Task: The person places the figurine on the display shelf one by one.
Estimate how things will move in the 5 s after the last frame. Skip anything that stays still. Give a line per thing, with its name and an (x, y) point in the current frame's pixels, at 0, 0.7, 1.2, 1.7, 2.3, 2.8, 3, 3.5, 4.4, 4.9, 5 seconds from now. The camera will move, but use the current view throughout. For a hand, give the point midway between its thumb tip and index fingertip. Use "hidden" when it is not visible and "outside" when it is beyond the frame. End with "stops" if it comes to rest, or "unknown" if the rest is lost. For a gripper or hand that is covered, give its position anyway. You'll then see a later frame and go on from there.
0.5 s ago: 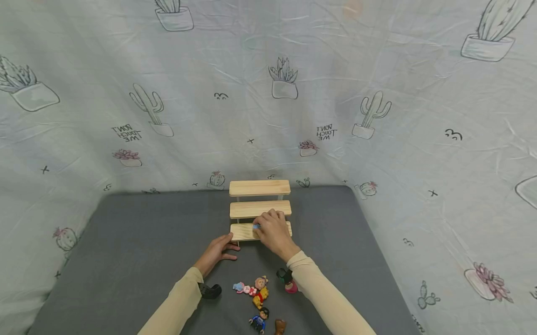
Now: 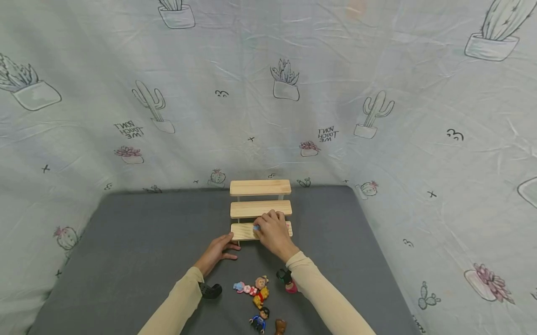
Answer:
right hand: (250, 228) (250, 229) (250, 228) (250, 231) (250, 228) (250, 229) (255, 233) (252, 250) (247, 280) (249, 288) (250, 289)

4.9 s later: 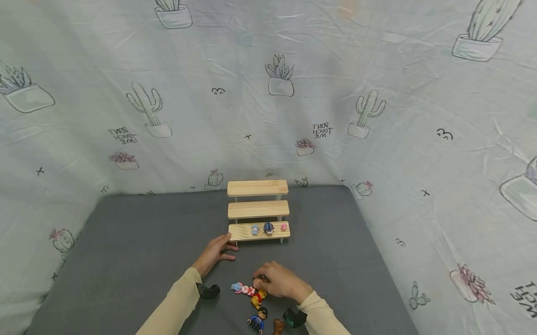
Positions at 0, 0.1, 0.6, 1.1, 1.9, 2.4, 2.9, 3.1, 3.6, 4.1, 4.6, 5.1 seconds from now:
small tan and orange figurine: (258, 282) (259, 283) (256, 280) (256, 274) (258, 267) (256, 260) (253, 251) (254, 245) (257, 233) (257, 233) (255, 237) (265, 238)
left hand: (230, 237) (230, 238) (228, 233) (228, 233) (228, 232) (228, 232) (227, 232) (227, 233) (227, 232) (228, 235) (227, 239) (228, 248)
right hand: (251, 286) (252, 287) (249, 286) (249, 280) (251, 271) (251, 260) (250, 249) (250, 244) (250, 229) (253, 235) (252, 238) (261, 236)

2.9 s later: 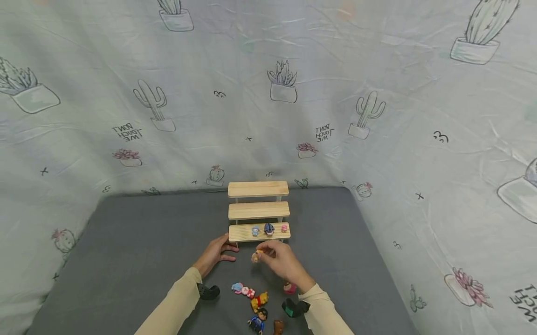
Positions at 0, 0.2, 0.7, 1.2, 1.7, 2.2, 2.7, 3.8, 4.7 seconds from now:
small tan and orange figurine: (257, 256) (257, 251) (260, 239) (260, 238) (258, 243) (269, 244) (274, 242) (262, 222) (248, 225)
left hand: (229, 237) (229, 238) (229, 237) (230, 240) (229, 244) (231, 253) (230, 254) (232, 251) (233, 244)
right hand: (254, 254) (254, 249) (253, 235) (257, 240) (255, 243) (265, 242) (270, 243) (256, 222) (241, 225)

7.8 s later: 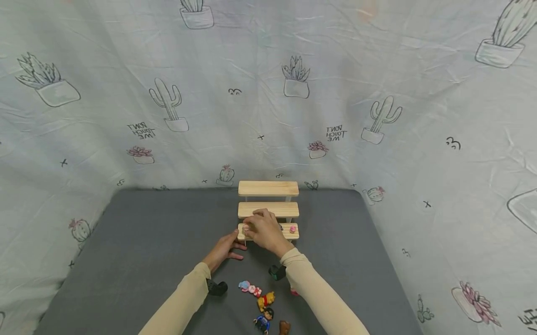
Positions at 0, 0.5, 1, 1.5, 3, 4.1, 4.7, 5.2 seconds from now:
right hand: (240, 228) (243, 228) (242, 227) (248, 228) (274, 245) (244, 277) (240, 292) (239, 295)

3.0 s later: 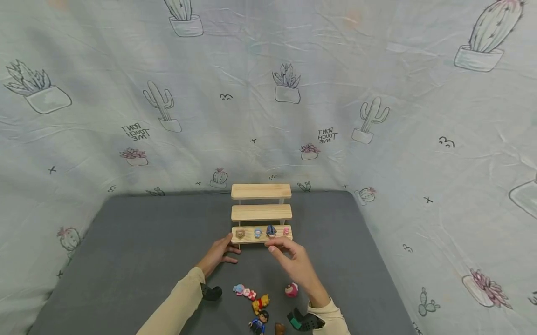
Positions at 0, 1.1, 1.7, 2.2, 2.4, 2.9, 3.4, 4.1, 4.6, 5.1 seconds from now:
small blue and pink figurine: (238, 288) (238, 288) (239, 288) (238, 288) (238, 289) (245, 282) (248, 274) (253, 262) (257, 254) (264, 247)
right hand: (265, 248) (236, 278) (233, 292) (232, 294) (232, 294) (236, 286) (237, 277) (248, 266) (252, 257) (260, 249)

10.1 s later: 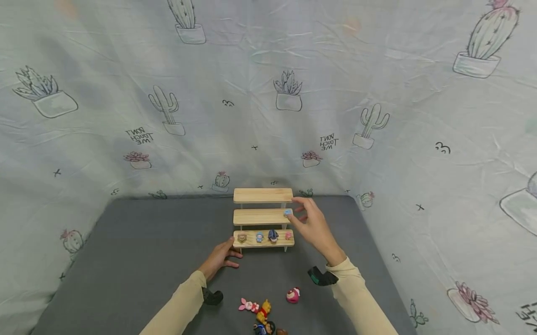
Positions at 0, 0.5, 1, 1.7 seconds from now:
right hand: (287, 209) (294, 220) (286, 244) (274, 262)

